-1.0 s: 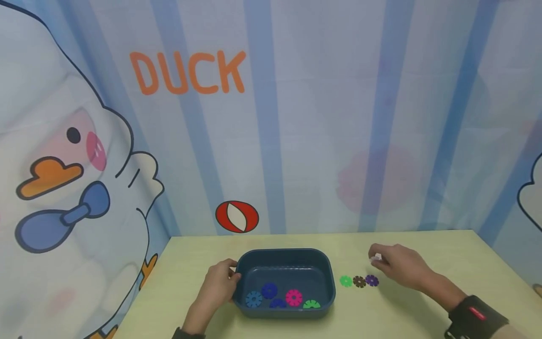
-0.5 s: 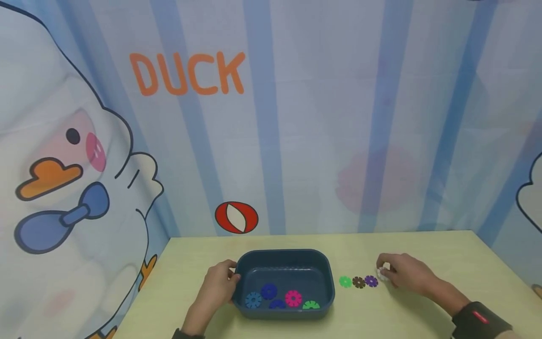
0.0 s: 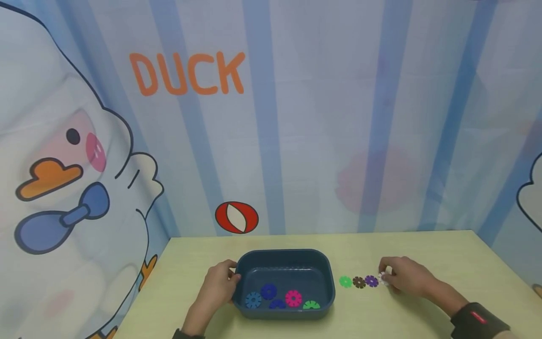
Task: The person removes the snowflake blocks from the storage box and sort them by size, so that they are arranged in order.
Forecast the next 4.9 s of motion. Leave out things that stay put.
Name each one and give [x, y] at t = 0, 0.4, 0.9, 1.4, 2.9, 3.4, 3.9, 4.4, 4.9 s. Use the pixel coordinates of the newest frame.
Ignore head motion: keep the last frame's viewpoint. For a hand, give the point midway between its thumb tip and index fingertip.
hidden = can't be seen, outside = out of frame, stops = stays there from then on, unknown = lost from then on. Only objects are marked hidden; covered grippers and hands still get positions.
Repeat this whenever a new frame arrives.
large green snowflake block: [311, 306] [311, 306] [311, 306] [311, 306] [306, 301] [302, 286] [312, 277] [324, 272] [338, 269]
right hand: [370, 269] [370, 264] [333, 257] [317, 262] [304, 292] [295, 282] [303, 269] [314, 264] [327, 260]

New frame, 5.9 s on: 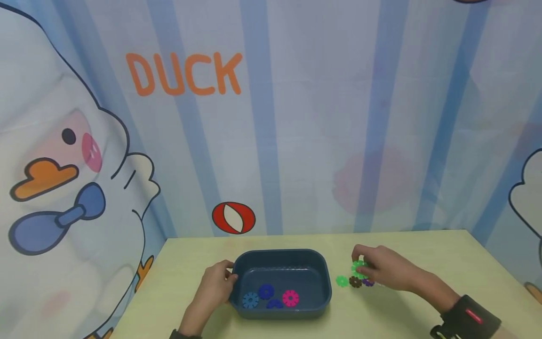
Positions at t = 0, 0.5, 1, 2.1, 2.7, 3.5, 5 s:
large green snowflake block: [360, 270] [369, 270] [381, 272] [397, 278] [396, 280] hidden [396, 281]
right hand: [347, 260] [355, 261] [366, 262] [381, 267] [381, 269] [356, 258] [292, 274]

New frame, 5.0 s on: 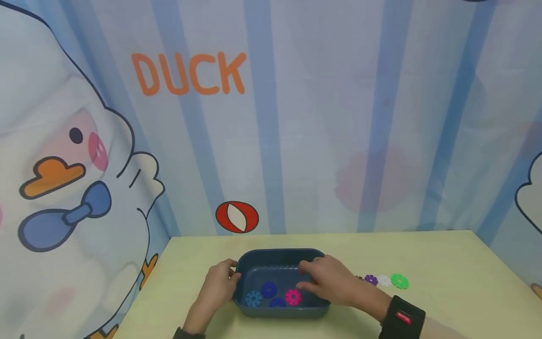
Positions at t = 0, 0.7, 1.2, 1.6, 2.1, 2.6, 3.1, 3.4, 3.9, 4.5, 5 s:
dark blue snowflake block: [278, 303] [278, 303] [278, 303] [278, 303] [276, 301] [277, 298] [279, 282] [289, 277] [304, 273] [324, 270] [335, 269]
right hand: [295, 273] [278, 288] [278, 291] [277, 292] [277, 292] [276, 292] [272, 278] [280, 272] [295, 268] [315, 263] [325, 262]

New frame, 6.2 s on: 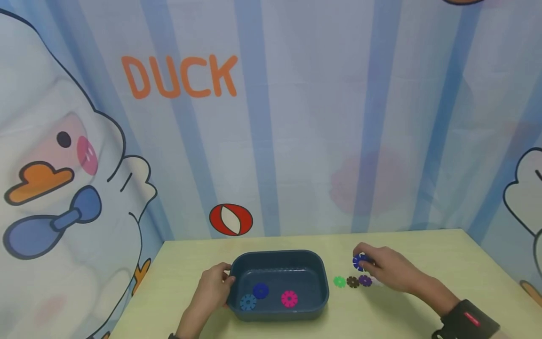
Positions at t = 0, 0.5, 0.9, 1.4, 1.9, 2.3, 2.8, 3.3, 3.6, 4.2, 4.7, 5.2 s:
dark blue snowflake block: [361, 263] [376, 263] [388, 267] [397, 271] [409, 275] [410, 278] stops
right hand: [348, 254] [361, 255] [371, 257] [381, 262] [392, 264] [394, 267] [392, 263] [361, 254] [346, 252] [325, 253] [309, 257] [296, 263]

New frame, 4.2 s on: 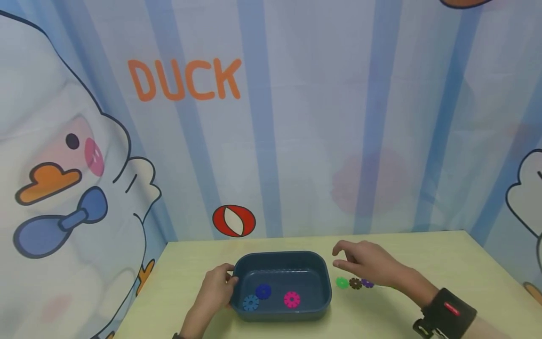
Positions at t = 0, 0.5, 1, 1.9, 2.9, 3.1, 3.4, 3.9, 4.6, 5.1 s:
dark blue snowflake block: [263, 292] [263, 292] [263, 292] [263, 292] [263, 292] [263, 292] [263, 292] [263, 292] [266, 293] [273, 281]
right hand: [328, 253] [312, 258] [299, 264] [283, 269] [273, 273] [271, 274] [269, 277] [263, 281] [264, 284] [267, 273]

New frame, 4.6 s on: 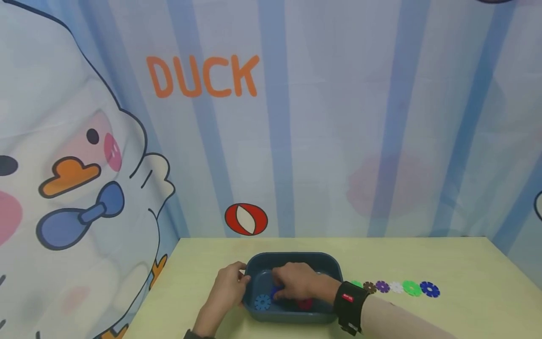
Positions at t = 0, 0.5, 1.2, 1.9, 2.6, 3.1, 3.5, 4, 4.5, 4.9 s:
dark blue snowflake block: [278, 293] [285, 282] [306, 274] [321, 273] [335, 267] [349, 266] [359, 268] [375, 273] [391, 276] [402, 277]
right hand: [276, 284] [279, 273] [300, 266] [313, 263] [325, 256] [338, 255] [348, 256] [361, 261] [375, 264] [385, 265]

